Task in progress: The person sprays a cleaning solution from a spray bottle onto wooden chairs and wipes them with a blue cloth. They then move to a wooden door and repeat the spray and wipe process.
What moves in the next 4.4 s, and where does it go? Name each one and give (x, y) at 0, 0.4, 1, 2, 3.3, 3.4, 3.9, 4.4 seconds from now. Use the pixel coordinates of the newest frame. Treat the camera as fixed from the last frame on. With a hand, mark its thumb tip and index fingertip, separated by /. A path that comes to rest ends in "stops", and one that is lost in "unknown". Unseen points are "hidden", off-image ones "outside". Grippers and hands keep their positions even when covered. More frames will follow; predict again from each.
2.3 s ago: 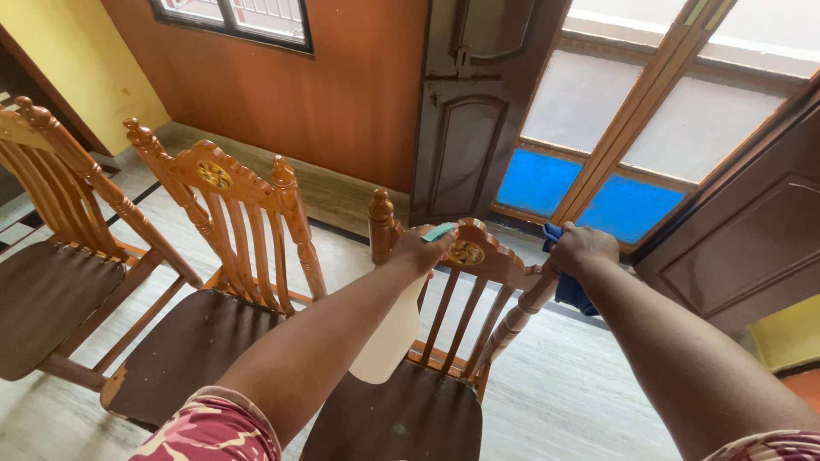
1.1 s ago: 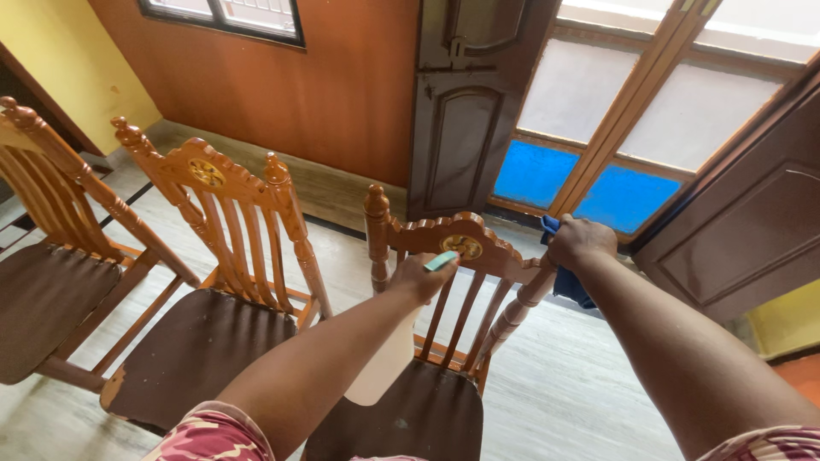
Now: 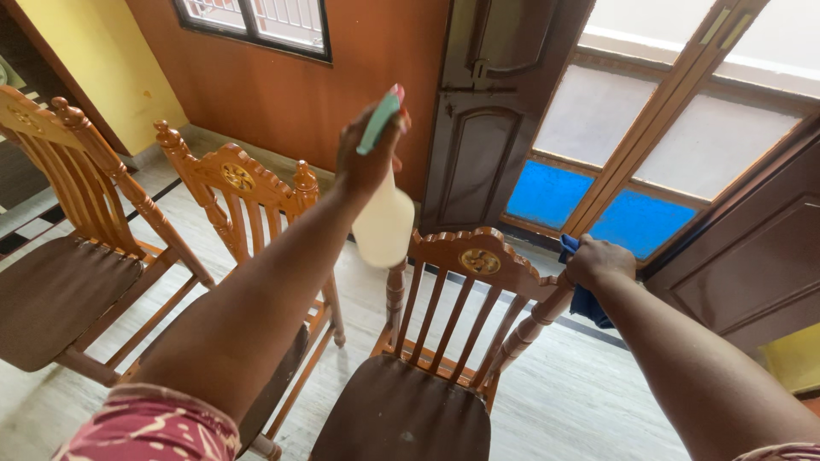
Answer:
white spray bottle with teal and pink trigger: (382, 199) (393, 153) (420, 166) (425, 176) (415, 175) stops
blue cloth: (584, 288) (583, 291) (587, 292) (522, 306) (587, 300) (590, 300) (582, 318) (571, 314)
left hand: (396, 112)/(401, 101) (402, 55)/(404, 57) (442, 131)/(435, 130) (448, 143)/(444, 129) (431, 145)/(426, 151) stops
right hand: (572, 267)/(582, 254) (572, 266)/(581, 255) (573, 266)/(572, 241) (528, 286)/(526, 255) (562, 285)/(583, 254) (561, 284)/(588, 259) (585, 286)/(609, 290) (589, 292)/(610, 281)

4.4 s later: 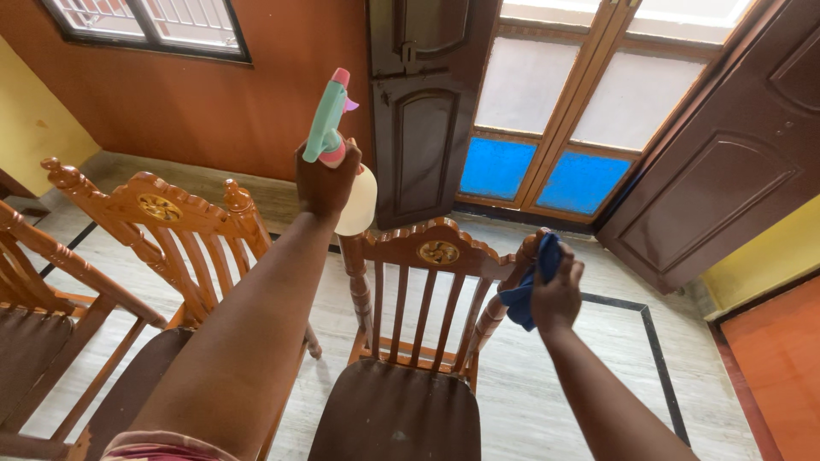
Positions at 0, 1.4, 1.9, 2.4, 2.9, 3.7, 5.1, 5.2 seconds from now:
blue cloth: (530, 286) (473, 304) (420, 277) (416, 310) (396, 295) (397, 284) (415, 251) (403, 255)
left hand: (353, 143)/(350, 151) (347, 144)/(344, 153) (352, 149)/(346, 153) (348, 147)/(345, 156) (349, 146)/(346, 154) (344, 146)/(343, 156) (333, 142)/(326, 145) (332, 142)/(328, 146)
right hand: (544, 262)/(561, 247) (496, 285)/(507, 293) (438, 246)/(462, 247) (429, 283)/(465, 265) (418, 267)/(439, 262) (407, 259)/(423, 247) (411, 257)/(407, 229) (391, 264)/(392, 237)

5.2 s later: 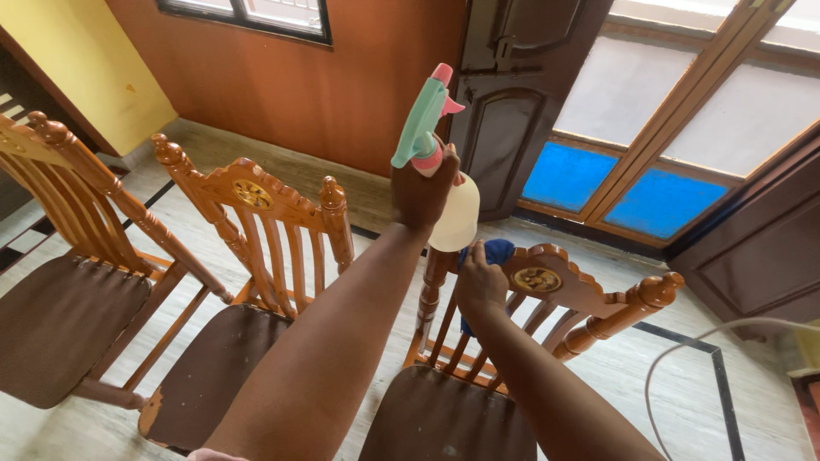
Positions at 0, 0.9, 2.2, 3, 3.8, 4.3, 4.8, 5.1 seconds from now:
white spray bottle with teal and pink trigger: (447, 186) (447, 188) (354, 274) (329, 291) (329, 296) (337, 307) (368, 303) (415, 303)
blue cloth: (484, 269) (545, 282) (508, 293) (445, 253) (439, 284) (463, 273) (530, 284) (557, 294)
left hand: (455, 150)/(449, 154) (447, 149)/(439, 155) (356, 208)/(353, 210) (331, 233)/(325, 244) (334, 243)/(329, 248) (343, 249)/(341, 251) (385, 252)/(384, 239) (444, 248)/(440, 209)
right hand: (471, 276)/(474, 248) (542, 273)/(538, 236) (496, 262)/(493, 233) (423, 217)/(447, 218) (434, 270)/(450, 244) (462, 275)/(456, 250) (534, 254)/(541, 231) (564, 267)/(560, 235)

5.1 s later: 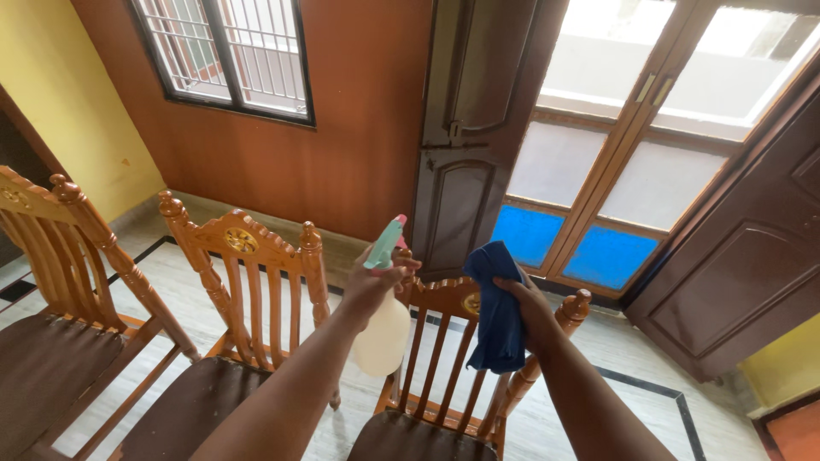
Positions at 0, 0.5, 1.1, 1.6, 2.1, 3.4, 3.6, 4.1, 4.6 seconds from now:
white spray bottle with teal and pink trigger: (382, 316) (440, 314) (435, 314) (440, 327) (517, 365) outside outside outside outside
blue cloth: (497, 307) (505, 326) (490, 318) (519, 355) (602, 426) hidden hidden hidden hidden
left hand: (404, 270)/(401, 240) (484, 270)/(475, 235) (495, 275)/(494, 231) (509, 294)/(510, 249) (612, 339)/(611, 288) outside outside outside outside
right hand: (498, 282)/(498, 261) (523, 274)/(493, 275) (496, 300)/(500, 274) (548, 334)/(552, 305) (662, 408)/(641, 371) unknown

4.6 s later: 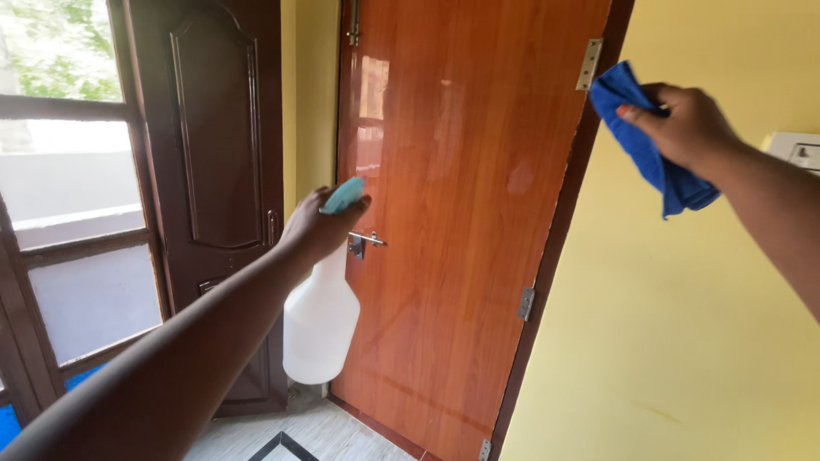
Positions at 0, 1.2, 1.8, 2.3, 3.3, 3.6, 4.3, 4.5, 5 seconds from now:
white spray bottle with teal and pink trigger: (323, 301) (344, 163) (305, 133) (298, 118) (353, 100) (359, 94) (367, 107) (370, 118) (379, 120)
blue cloth: (648, 141) (590, 109) (533, 95) (519, 70) (486, 42) (479, 55) (478, 48) (481, 42) (450, 24)
left hand: (367, 201)/(354, 211) (362, 84)/(364, 90) (318, 67)/(320, 73) (311, 57)/(314, 60) (366, 44)/(367, 49) (368, 37)/(371, 42) (370, 50)/(377, 49) (374, 67)/(384, 69) (382, 75)/(392, 80)
right hand: (623, 114)/(631, 102) (567, 95)/(570, 82) (516, 85)/(519, 73) (508, 56)/(513, 44) (477, 49)/(470, 32) (471, 62)/(462, 45) (470, 57)/(468, 38) (477, 45)/(472, 28) (446, 25)/(440, 8)

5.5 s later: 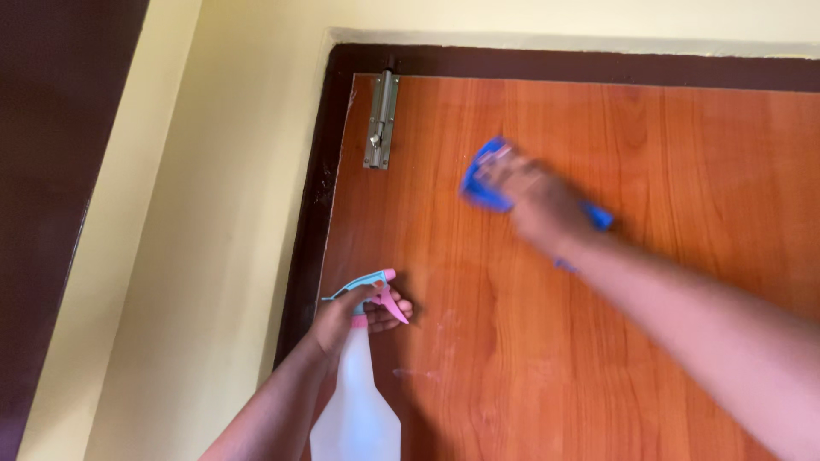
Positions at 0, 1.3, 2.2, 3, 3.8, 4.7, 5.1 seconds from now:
white spray bottle with teal and pink trigger: (356, 403) (375, 382) (376, 389) (374, 379) (383, 363) (387, 358) (381, 362)
blue cloth: (525, 201) (509, 115) (537, 142) (533, 218) (525, 159) (700, 103) (622, 222)
left hand: (377, 279)/(394, 283) (386, 279)/(408, 291) (387, 276)/(405, 281) (385, 263)/(403, 256) stops
right hand: (520, 191)/(485, 172) (493, 109)/(487, 68) (525, 137)/(510, 102) (530, 217)/(497, 181) (521, 148)/(500, 114) (688, 94)/(696, 44) (616, 221)/(585, 184)

